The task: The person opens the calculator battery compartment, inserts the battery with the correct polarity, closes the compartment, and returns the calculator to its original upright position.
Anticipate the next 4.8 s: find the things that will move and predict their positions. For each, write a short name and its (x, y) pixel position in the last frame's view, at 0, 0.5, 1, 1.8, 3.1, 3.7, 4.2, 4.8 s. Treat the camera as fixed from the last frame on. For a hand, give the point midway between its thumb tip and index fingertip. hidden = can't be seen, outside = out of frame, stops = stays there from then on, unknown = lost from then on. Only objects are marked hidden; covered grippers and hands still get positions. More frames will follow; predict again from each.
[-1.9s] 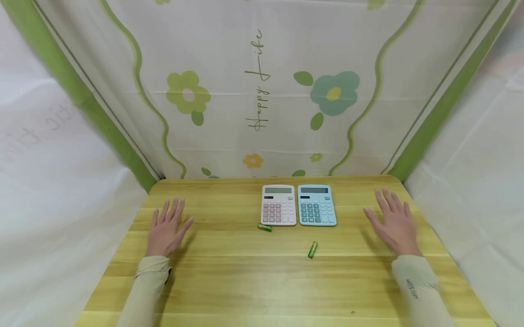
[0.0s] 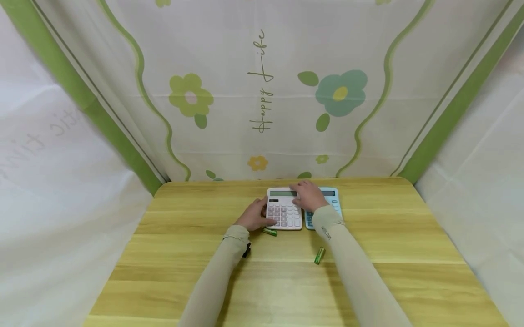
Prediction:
left hand: (274, 209) (274, 208) (270, 198) (269, 192) (269, 195) (271, 201) (270, 208) (272, 208)
right hand: (292, 195) (291, 194) (289, 191) (289, 189) (292, 196) (293, 202) (291, 208) (291, 211)

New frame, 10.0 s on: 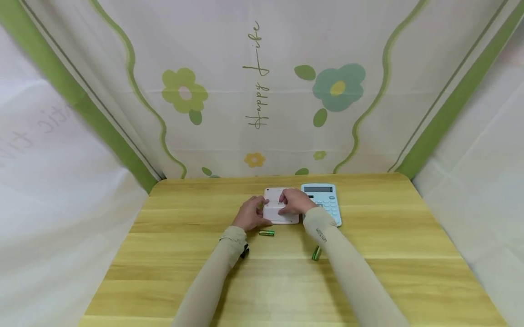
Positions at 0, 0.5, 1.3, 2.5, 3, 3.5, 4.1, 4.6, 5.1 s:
pink battery cover: (279, 207) (279, 207) (281, 207) (288, 213) (295, 228) (297, 233) stops
right hand: (280, 209) (280, 209) (279, 205) (287, 210) (293, 225) (296, 231) (297, 232) (302, 229) (312, 240)

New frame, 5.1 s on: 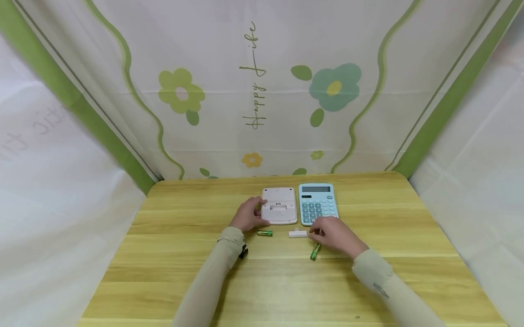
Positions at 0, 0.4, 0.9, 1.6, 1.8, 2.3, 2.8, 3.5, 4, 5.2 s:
green AA battery: (315, 252) (315, 250) (315, 250) (312, 247) (312, 243) (312, 228) (311, 232) (306, 225) (298, 213) (281, 208)
right hand: (310, 239) (312, 253) (310, 256) (310, 253) (309, 250) (310, 235) (308, 238) (303, 230) (299, 216) (284, 209)

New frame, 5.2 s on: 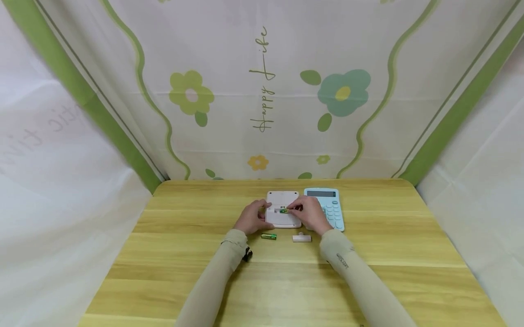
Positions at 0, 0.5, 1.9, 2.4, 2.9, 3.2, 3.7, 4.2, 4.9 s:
right hand: (288, 212) (286, 213) (288, 217) (286, 222) (286, 219) (286, 220) (297, 230) (299, 241) (300, 240)

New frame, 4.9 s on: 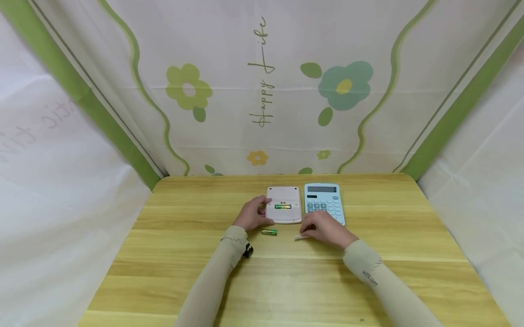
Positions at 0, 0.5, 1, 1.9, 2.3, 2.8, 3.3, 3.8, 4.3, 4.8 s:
pink battery cover: (302, 237) (302, 232) (297, 212) (284, 206) stops
right hand: (301, 237) (302, 229) (296, 209) (280, 202) (280, 203) (281, 202) (280, 203) (280, 206) (280, 208) (284, 210)

